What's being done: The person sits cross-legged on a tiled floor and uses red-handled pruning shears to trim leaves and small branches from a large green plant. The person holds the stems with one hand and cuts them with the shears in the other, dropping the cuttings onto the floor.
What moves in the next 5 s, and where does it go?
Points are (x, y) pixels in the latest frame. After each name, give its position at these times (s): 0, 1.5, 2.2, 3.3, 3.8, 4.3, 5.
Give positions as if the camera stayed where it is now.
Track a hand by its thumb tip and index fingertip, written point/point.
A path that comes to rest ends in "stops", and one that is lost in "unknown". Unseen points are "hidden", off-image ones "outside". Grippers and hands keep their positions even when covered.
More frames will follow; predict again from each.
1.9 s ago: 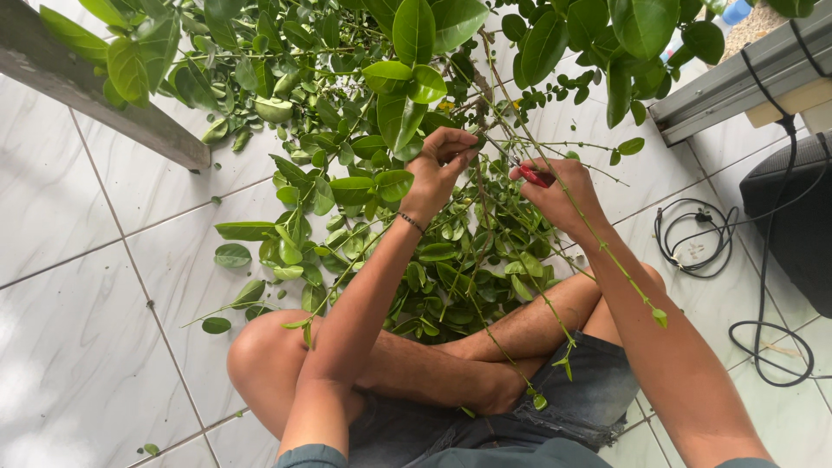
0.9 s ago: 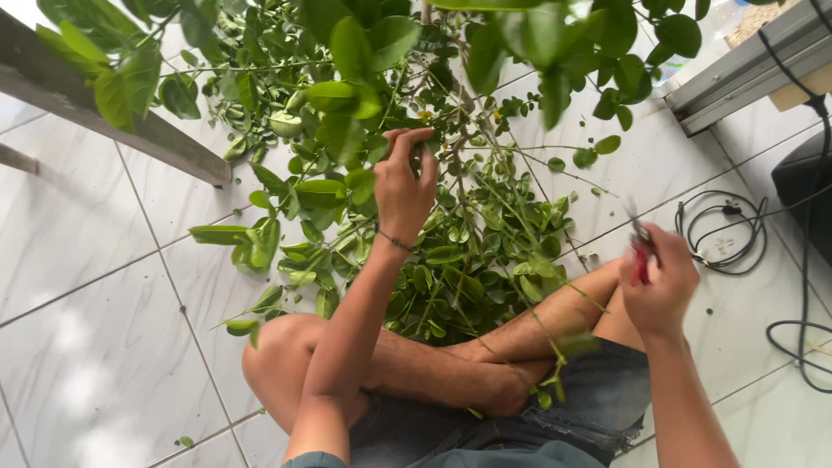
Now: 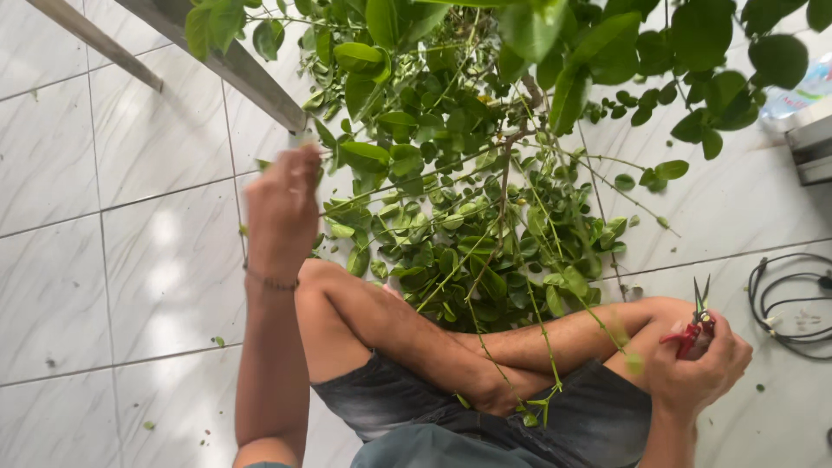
red-handled pruning shears: (697, 328) (464, 119) (476, 140) (458, 144) (454, 158) (454, 160) (461, 170)
green sprig with two large leaves: hidden (412, 181) (373, 162) (386, 169) (373, 163) (379, 167) (391, 174)
left hand: (310, 154)/(319, 158) (422, 180)/(421, 169) (399, 158)/(398, 139) (407, 161)/(402, 132) (390, 156)/(393, 128) (395, 162)/(390, 126) (404, 166)/(397, 128)
right hand: (685, 333)/(713, 312) (495, 116)/(490, 101) (502, 141)/(499, 128) (470, 133)/(482, 134) (455, 179)/(464, 138) (461, 164)/(469, 143) (464, 185)/(472, 157)

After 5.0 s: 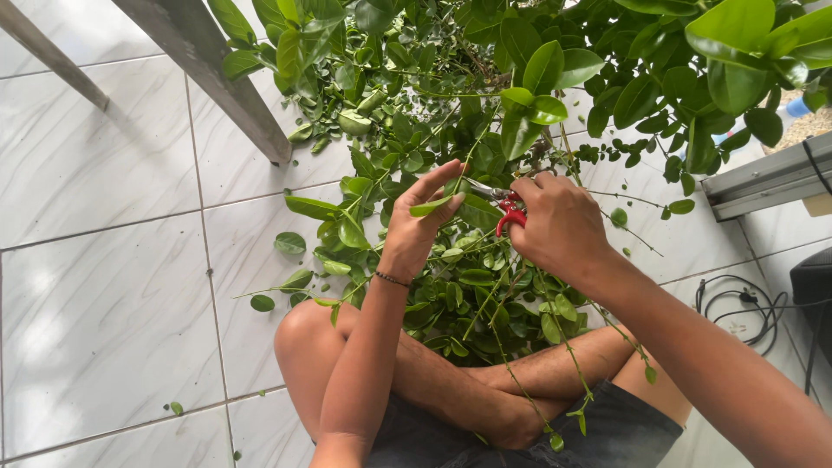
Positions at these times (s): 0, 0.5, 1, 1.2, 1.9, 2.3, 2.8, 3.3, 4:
red-handled pruning shears: (508, 204) (512, 199) (509, 206) (509, 203) (508, 223) (508, 221) (515, 173) (502, 169) (516, 175)
green sprig with two large leaves: (445, 205) (451, 203) (446, 201) (449, 199) (457, 202) (455, 194) (445, 202) (450, 207) (459, 195)
left hand: (462, 198)/(452, 162) (464, 199)/(452, 158) (468, 211)/(457, 165) (470, 214)/(461, 165) (479, 224)/(468, 169) (470, 217)/(460, 167) (456, 191)/(461, 170) (463, 196)/(466, 172) (462, 194)/(478, 157)
right hand: (514, 218)/(517, 193) (518, 210)/(525, 188) (521, 224)/(523, 194) (522, 221)/(524, 194) (503, 225)/(516, 204) (506, 229)/(519, 208) (528, 180)/(536, 166) (528, 175)/(542, 175) (535, 204)/(530, 174)

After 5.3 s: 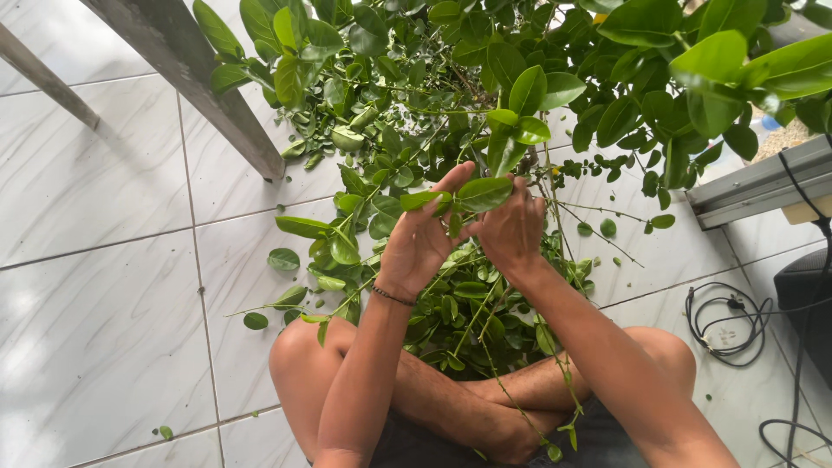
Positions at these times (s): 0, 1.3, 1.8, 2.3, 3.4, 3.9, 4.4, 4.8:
red-handled pruning shears: hidden (507, 182) (510, 187) (503, 170) (510, 250) (516, 244) (517, 232) (524, 238)
green sprig with two large leaves: (455, 198) (463, 214) (467, 217) (467, 216) (462, 210) (442, 216) stops
left hand: (435, 204)/(462, 168) (458, 212)/(472, 182) (463, 215)/(476, 187) (461, 213)/(477, 188) (431, 194)/(476, 182) (431, 192)/(477, 185) (432, 191)/(479, 192) (424, 188)/(472, 185)
right hand: (493, 204)/(498, 185) (517, 196)/(537, 187) (541, 181)/(553, 168) (520, 134)/(533, 138) (515, 263)/(515, 228) (527, 242)/(524, 220) (555, 226)/(527, 207) (554, 228)/(540, 215)

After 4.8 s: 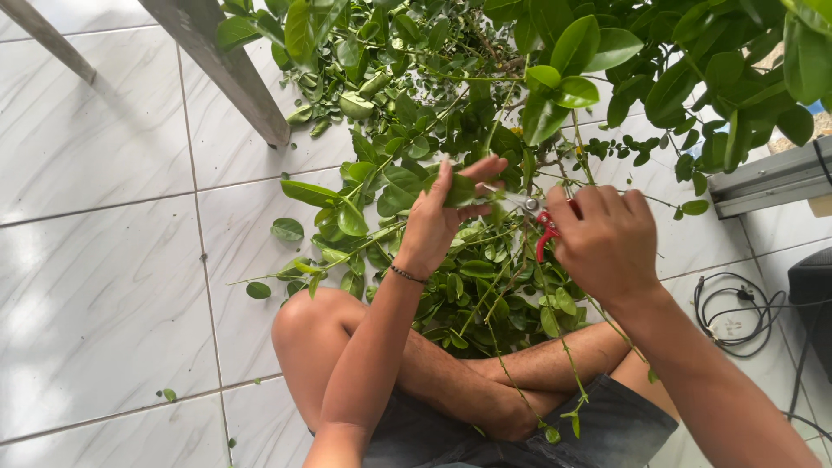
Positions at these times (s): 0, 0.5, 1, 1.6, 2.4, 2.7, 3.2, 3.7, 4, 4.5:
red-handled pruning shears: (543, 218) (732, 354) (702, 347) (704, 351) (696, 346) (702, 350) stops
green sprig with two large leaves: (460, 191) (390, 179) hidden hidden hidden hidden hidden hidden hidden hidden
thin green stem with small leaves: hidden hidden hidden hidden hidden hidden hidden hidden (762, 159) (688, 185)
left hand: (441, 161)/(492, 160) (397, 163)/(383, 135) (390, 164)/(389, 95) (505, 135)/(503, 134) (404, 185)/(432, 139) (535, 176)/(535, 184) (459, 270)/(452, 227) (710, 249)/(755, 191) (753, 159)/(746, 157) (683, 182)/(682, 173)
right hand: (576, 210)/(562, 195) (719, 338)/(737, 328) (691, 347)/(716, 337) (690, 352)/(718, 340) (684, 351)/(710, 335) (690, 354)/(717, 340) stops

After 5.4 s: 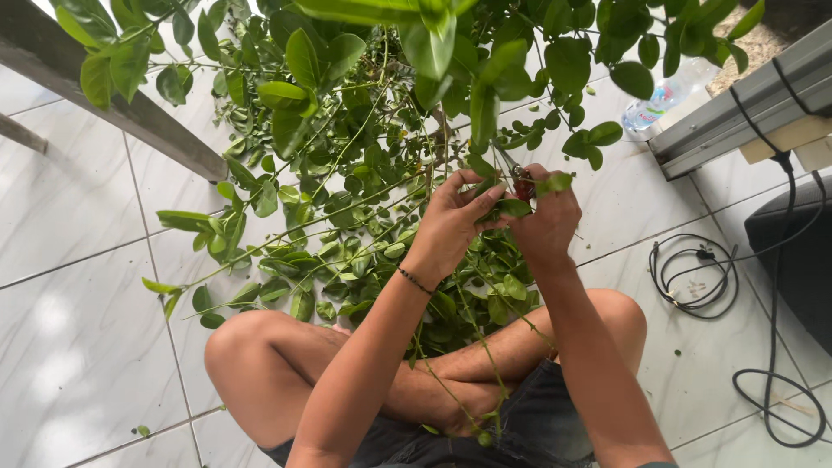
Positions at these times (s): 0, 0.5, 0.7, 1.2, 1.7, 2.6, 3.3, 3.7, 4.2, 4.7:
red-handled pruning shears: (523, 186) (539, 152) (534, 146) (528, 141) (538, 136) (514, 131) (511, 147) (513, 145) (518, 147) (548, 149)
left hand: (496, 190)/(493, 180) (509, 193)/(506, 185) (508, 195)/(504, 186) (504, 195)/(504, 187) (500, 195)/(489, 199) (501, 196)/(489, 198) (498, 192)/(493, 189) (499, 193)/(492, 192) (505, 189)/(502, 181) (506, 192)/(507, 181)
right hand: (505, 186)/(529, 170) (568, 145)/(540, 134) (567, 137)/(547, 128) (562, 125)/(549, 114) (570, 127)/(551, 103) (546, 98)/(520, 97) (510, 150)/(513, 129) (512, 148)/(518, 129) (504, 148)/(512, 136) (550, 167)/(553, 136)

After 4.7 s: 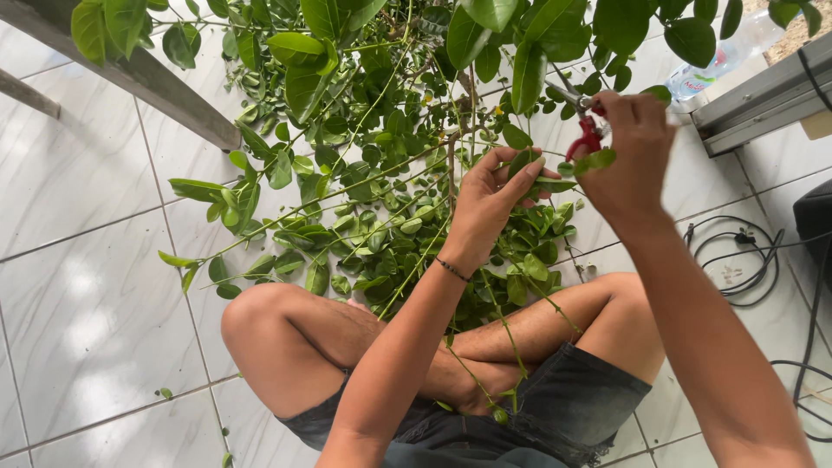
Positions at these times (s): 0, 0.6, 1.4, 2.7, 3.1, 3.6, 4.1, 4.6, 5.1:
red-handled pruning shears: (588, 120) (593, 105) (563, 107) (603, 163) (603, 163) (602, 163) (600, 161) (611, 164) (760, 96)
left hand: (540, 167)/(540, 155) (527, 170)/(523, 170) (527, 169)/(521, 170) (516, 163)/(529, 149) (518, 164)/(524, 149) (521, 169)/(527, 149) (520, 169)/(524, 155) (512, 166)/(515, 152) (585, 199)/(604, 190)
right hand: (588, 140)/(596, 104) (639, 106)/(610, 70) (609, 87)/(593, 96) (626, 185)/(608, 145) (624, 184)/(607, 149) (625, 184)/(606, 150) (619, 181)/(603, 147) (633, 185)/(617, 151) (681, 127)/(733, 80)

